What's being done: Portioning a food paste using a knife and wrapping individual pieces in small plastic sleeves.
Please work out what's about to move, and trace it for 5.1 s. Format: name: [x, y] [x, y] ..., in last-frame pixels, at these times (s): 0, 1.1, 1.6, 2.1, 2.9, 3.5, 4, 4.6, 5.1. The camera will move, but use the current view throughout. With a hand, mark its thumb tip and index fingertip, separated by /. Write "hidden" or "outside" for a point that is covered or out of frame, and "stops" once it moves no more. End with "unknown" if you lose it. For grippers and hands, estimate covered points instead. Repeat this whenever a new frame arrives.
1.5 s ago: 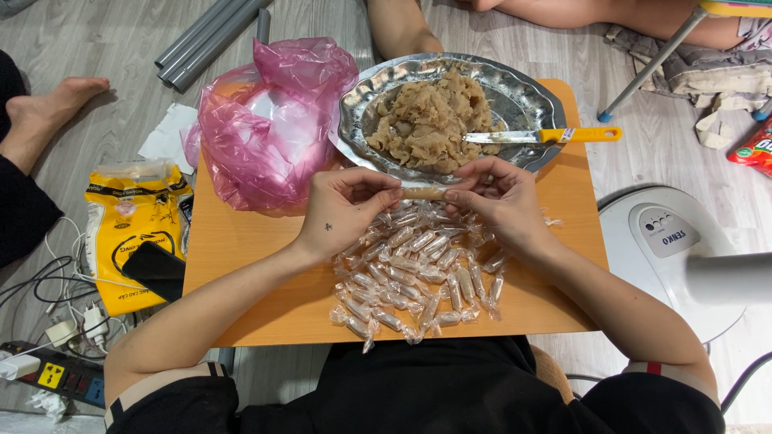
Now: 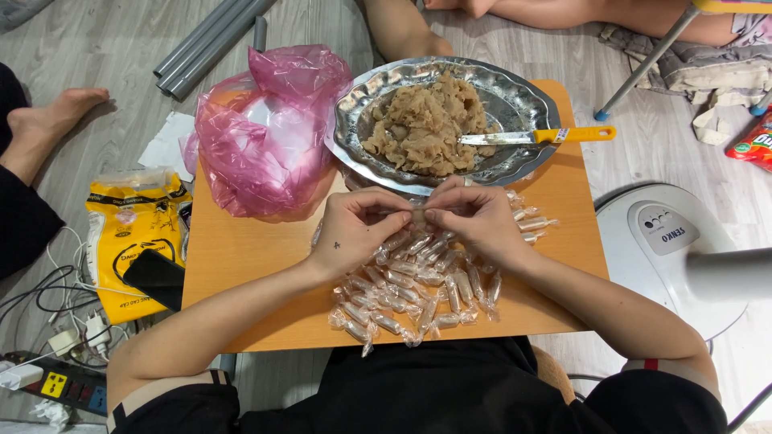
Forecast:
left hand: [406, 218]/[409, 207] [391, 210]/[401, 202] [399, 215]/[400, 197] [413, 231]/[410, 206] [416, 225]/[414, 209] [418, 228]/[415, 212] [412, 221]/[411, 210] stops
right hand: [429, 216]/[426, 207] [446, 206]/[440, 196] [430, 229]/[428, 183] [431, 221]/[430, 206] [430, 221]/[428, 211] [432, 222]/[431, 210] [436, 221]/[433, 206] [431, 224]/[432, 206] [432, 217]/[433, 206]

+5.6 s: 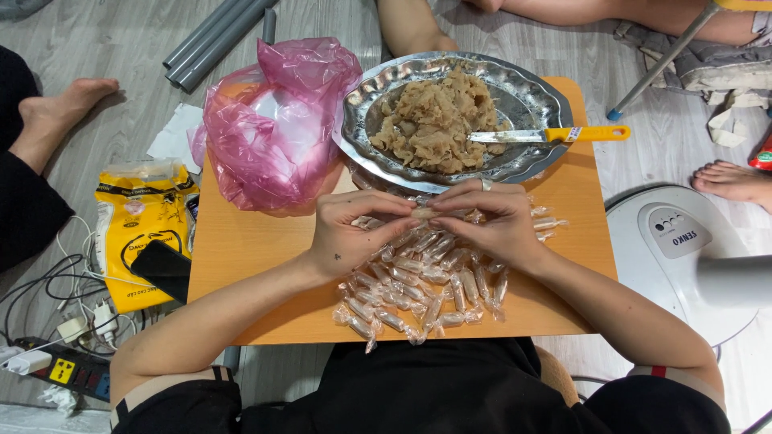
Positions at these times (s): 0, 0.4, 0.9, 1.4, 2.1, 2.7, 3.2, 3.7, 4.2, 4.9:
right hand: [438, 222]/[438, 210] [438, 220]/[436, 208] [435, 221]/[434, 213] [432, 223]/[431, 214] [433, 214]/[427, 207] [425, 229]/[421, 191] [429, 221]/[418, 191] [434, 214]/[420, 199] [439, 214]/[432, 211] [450, 201]/[445, 201]

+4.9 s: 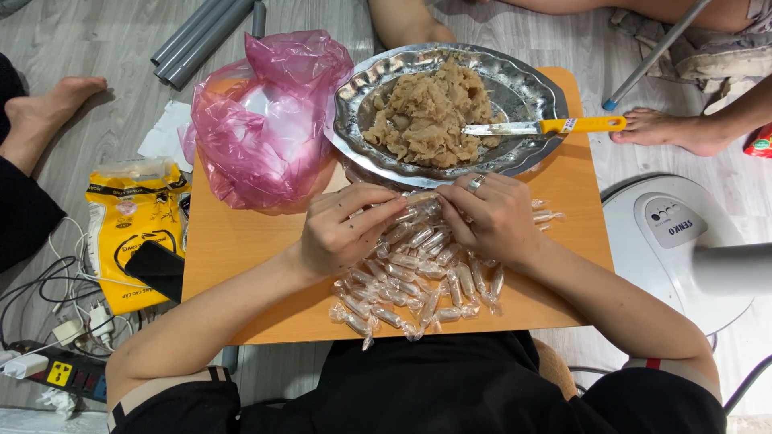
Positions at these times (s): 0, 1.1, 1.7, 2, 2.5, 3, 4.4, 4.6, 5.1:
small roll of brown paste: [420, 199] [426, 211] [423, 218] [421, 222] [421, 222] [418, 224] stops
left hand: [398, 204]/[404, 205] [411, 230]/[428, 233] [417, 227]/[420, 228] [419, 228]/[415, 234] [416, 228]/[416, 232] [415, 229]/[415, 232] [412, 219]/[407, 225] [411, 221]/[410, 218] [415, 229]/[411, 206]
right hand: [444, 194]/[439, 195] [445, 200]/[435, 194] [438, 212]/[425, 202] [438, 216]/[423, 207] [436, 216]/[420, 207] [435, 217]/[426, 214] [430, 227]/[409, 214] [426, 228]/[408, 216] [426, 224]/[415, 210]

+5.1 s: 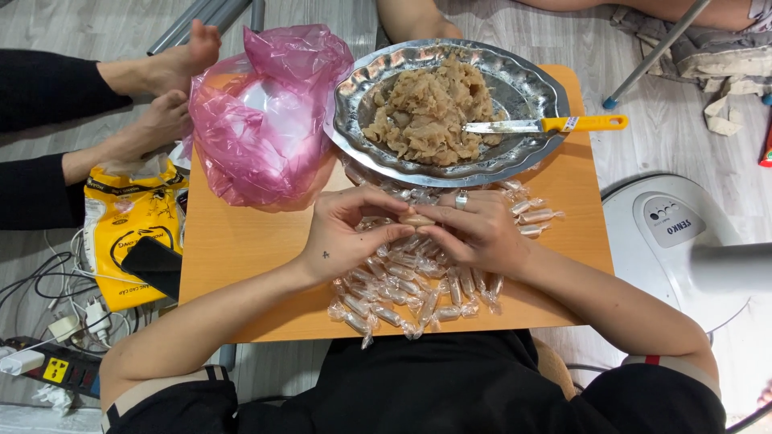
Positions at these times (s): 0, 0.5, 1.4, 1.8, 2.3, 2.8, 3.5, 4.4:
small roll of brown paste: [416, 221] [412, 216] [422, 221] [418, 220] [418, 217] [420, 211] [421, 210] [437, 198]
left hand: [416, 230]/[412, 206] [415, 225]/[399, 173] [364, 156]/[318, 87] [360, 149]/[301, 86] [359, 152]/[311, 89] [376, 196]/[383, 196] [372, 177]/[384, 173] [375, 186]/[377, 160]
right hand: [427, 225]/[416, 210] [428, 222]/[417, 209] [426, 229]/[418, 219] [423, 230]/[414, 220] [424, 226]/[415, 214] [428, 217]/[419, 207] [428, 217]/[421, 207] [439, 199]/[431, 190]

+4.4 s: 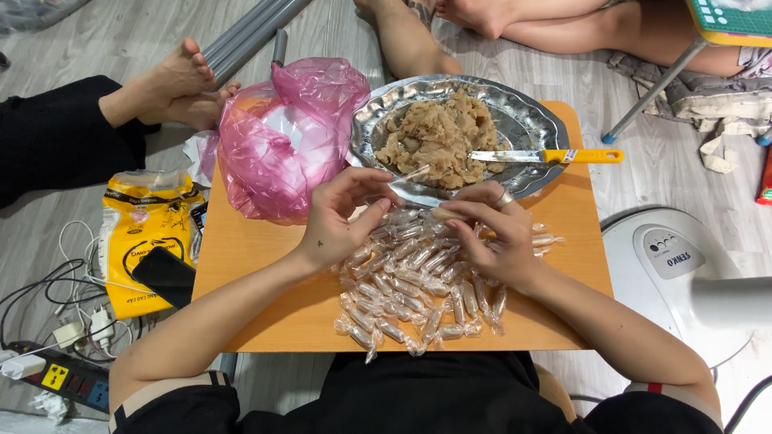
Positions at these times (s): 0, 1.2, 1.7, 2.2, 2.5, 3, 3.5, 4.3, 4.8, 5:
small roll of brown paste: [446, 213] [431, 226] [435, 224] [431, 227] [428, 231] [429, 230] [429, 230] [430, 233] [422, 223] [425, 225]
clear plastic wrapper sheet: [404, 184] [412, 202] [421, 202] [431, 209] [436, 209] [446, 207] [446, 206] [436, 222] [427, 218] [428, 218]
left hand: [387, 201]/[391, 176] [390, 194]/[386, 176] [399, 202]/[402, 192] [390, 196]/[423, 204] [401, 206]/[433, 209] [410, 252]/[439, 210] [412, 237]/[440, 206] [420, 239]/[422, 224] [413, 225]/[418, 213] [411, 224]/[417, 214]
right hand: [449, 215]/[442, 206] [432, 232]/[425, 224] [436, 226]/[429, 217] [428, 235]/[424, 222] [423, 242]/[423, 231] [423, 236]/[433, 228] [422, 235]/[431, 226] [431, 239]/[444, 223] [434, 244]/[439, 229] [438, 233]/[438, 214]

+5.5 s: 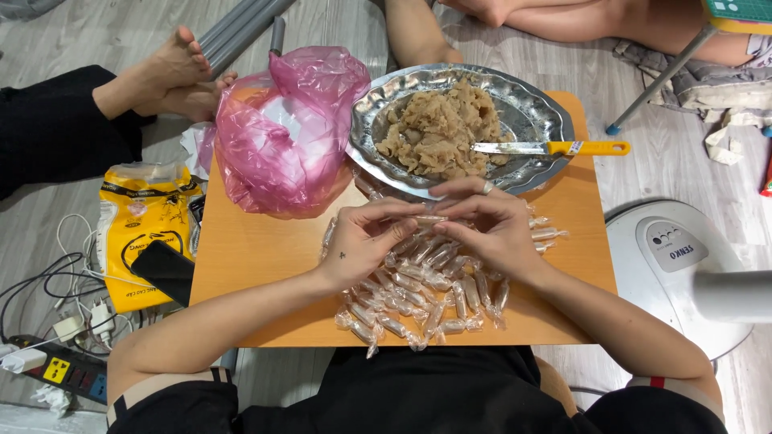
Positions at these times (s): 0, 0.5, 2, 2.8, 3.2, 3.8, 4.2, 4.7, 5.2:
clear plastic wrapper sheet: [433, 210] [438, 207] [430, 213] [435, 214] [438, 223] [434, 226] stops
left hand: [416, 222]/[422, 206] [422, 230]/[422, 214] [427, 239]/[416, 219] [425, 237]/[413, 219] [427, 245]/[416, 226] [427, 235]/[424, 222] [425, 239]/[422, 225] [430, 244]/[428, 219] [419, 226]/[417, 216]
right hand: [433, 227]/[436, 212] [439, 232]/[441, 219] [430, 227]/[454, 160] [424, 266]/[473, 148] [446, 245]/[426, 248] [448, 239]/[441, 241] [448, 238]/[439, 240] [451, 238]/[446, 235] [440, 224]/[438, 215]

